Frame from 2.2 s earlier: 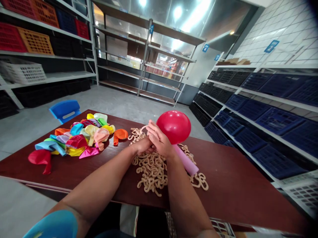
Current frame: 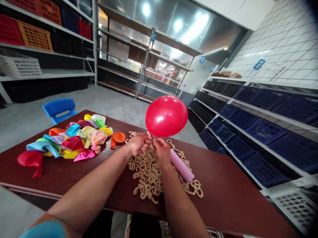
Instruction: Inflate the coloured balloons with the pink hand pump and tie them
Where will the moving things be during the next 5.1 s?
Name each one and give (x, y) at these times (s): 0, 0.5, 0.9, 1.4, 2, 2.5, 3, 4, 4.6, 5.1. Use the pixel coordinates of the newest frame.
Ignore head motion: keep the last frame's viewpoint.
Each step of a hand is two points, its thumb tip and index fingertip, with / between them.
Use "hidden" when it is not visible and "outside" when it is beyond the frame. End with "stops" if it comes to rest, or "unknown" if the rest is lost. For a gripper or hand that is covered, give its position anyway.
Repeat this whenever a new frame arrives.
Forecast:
red balloon: (166, 116) (155, 123) (156, 126) (155, 122) (160, 118) (156, 123) (156, 119) (155, 124) stops
left hand: (151, 136)/(149, 138) (149, 134)/(148, 141) (153, 139)/(152, 143) (155, 140)/(155, 144) (152, 137)/(153, 142) (153, 138)/(153, 143) (156, 142)/(155, 147) (158, 142)/(156, 147) (144, 132)/(142, 131) (120, 142)/(113, 141)
right hand: (154, 139)/(153, 139) (154, 142)/(150, 140) (154, 141)/(154, 139) (157, 139)/(158, 141) (158, 139)/(156, 139) (155, 140)/(155, 141) (164, 139)/(163, 139) (166, 138)/(164, 138) (161, 140)/(162, 133) (163, 141)/(162, 136)

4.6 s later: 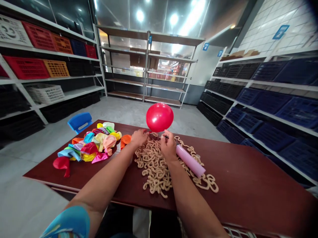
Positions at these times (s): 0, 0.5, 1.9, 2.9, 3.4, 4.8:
orange balloon: (126, 140) (126, 140) (155, 135) (137, 134) (136, 134) (133, 131)
pink hand pump: (189, 159) (189, 159) (189, 159) (179, 153) (178, 151) (158, 141)
left hand: (148, 132)/(147, 131) (127, 144)/(122, 143) (151, 132)/(163, 140) (136, 126)/(141, 125) (135, 127)/(140, 125) (131, 126)/(132, 124)
right hand: (164, 137)/(165, 130) (167, 138)/(166, 133) (160, 138)/(157, 133) (187, 164)/(191, 157) (189, 160)/(190, 151) (170, 149)/(168, 139)

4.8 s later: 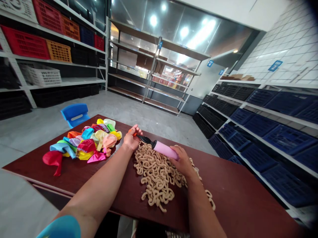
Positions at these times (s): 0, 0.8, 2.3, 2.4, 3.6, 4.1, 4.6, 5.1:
orange balloon: (135, 133) (130, 136) (120, 109) (124, 111) (125, 117) (114, 112) (122, 119) (118, 111)
pink hand pump: (162, 149) (158, 149) (173, 147) (172, 147) (167, 148) (173, 146) (169, 147) (170, 146)
left hand: (135, 128)/(136, 125) (140, 129)/(139, 131) (141, 119)/(138, 119) (143, 122)/(139, 121) (146, 128)/(141, 129) (140, 122)/(136, 123) (145, 128)/(141, 129) (146, 124)/(142, 126)
right hand: (172, 158)/(171, 147) (165, 160)/(166, 148) (174, 154)/(176, 150) (173, 155)/(175, 150) (169, 155)/(171, 151) (175, 151)/(176, 147) (173, 152)/(174, 149) (171, 153)/(173, 148)

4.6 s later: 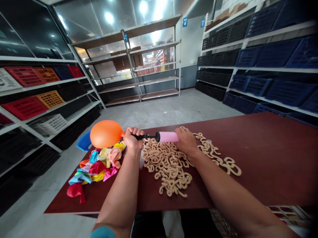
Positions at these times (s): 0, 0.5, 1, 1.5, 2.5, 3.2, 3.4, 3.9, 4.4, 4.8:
orange balloon: (106, 134) (96, 130) (95, 131) (98, 132) (107, 133) (97, 136) (107, 131) (73, 135) (99, 132) (102, 134)
left hand: (134, 129)/(131, 132) (131, 127)/(128, 130) (130, 128)/(127, 131) (133, 127)/(130, 131) (140, 129)/(137, 132) (133, 129)/(130, 132) (141, 130)/(138, 133) (122, 127)/(119, 131) (137, 130)/(134, 132) (138, 129)/(135, 131)

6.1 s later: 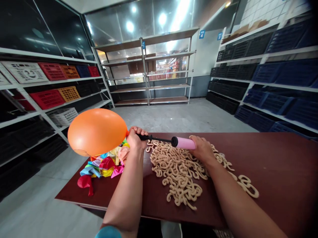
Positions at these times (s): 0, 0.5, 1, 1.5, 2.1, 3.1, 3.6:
orange balloon: (97, 132) (118, 133) (105, 133) (117, 134) (99, 136) (108, 137) (126, 133)
left hand: (140, 130)/(136, 131) (152, 132)/(149, 134) (142, 131)/(139, 132) (150, 132)/(148, 134) (140, 130)/(137, 132) (144, 132)/(142, 133) (157, 134)/(154, 136)
right hand: (191, 147)/(190, 141) (186, 149)/(186, 143) (192, 147)/(191, 141) (189, 148)/(188, 142) (195, 145)/(194, 140) (193, 149)/(191, 141) (176, 152)/(177, 136)

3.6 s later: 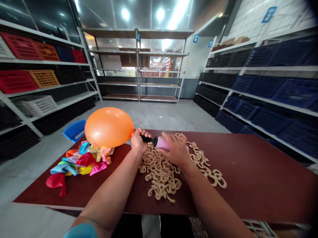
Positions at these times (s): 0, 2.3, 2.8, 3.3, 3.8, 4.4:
orange balloon: (109, 128) (166, 106) (136, 104) (161, 118) (169, 114) (170, 115)
pink hand pump: (161, 143) (204, 164) stops
left hand: (143, 130)/(140, 132) (148, 128)/(147, 131) (138, 124)/(140, 127) (154, 130)/(157, 133) (162, 134)/(165, 138) (161, 133)/(164, 138)
right hand: (161, 148)/(163, 133) (162, 145)/(162, 144) (160, 152)/(160, 152) (173, 138)/(175, 138) (169, 141)/(172, 140) (172, 138)/(171, 136)

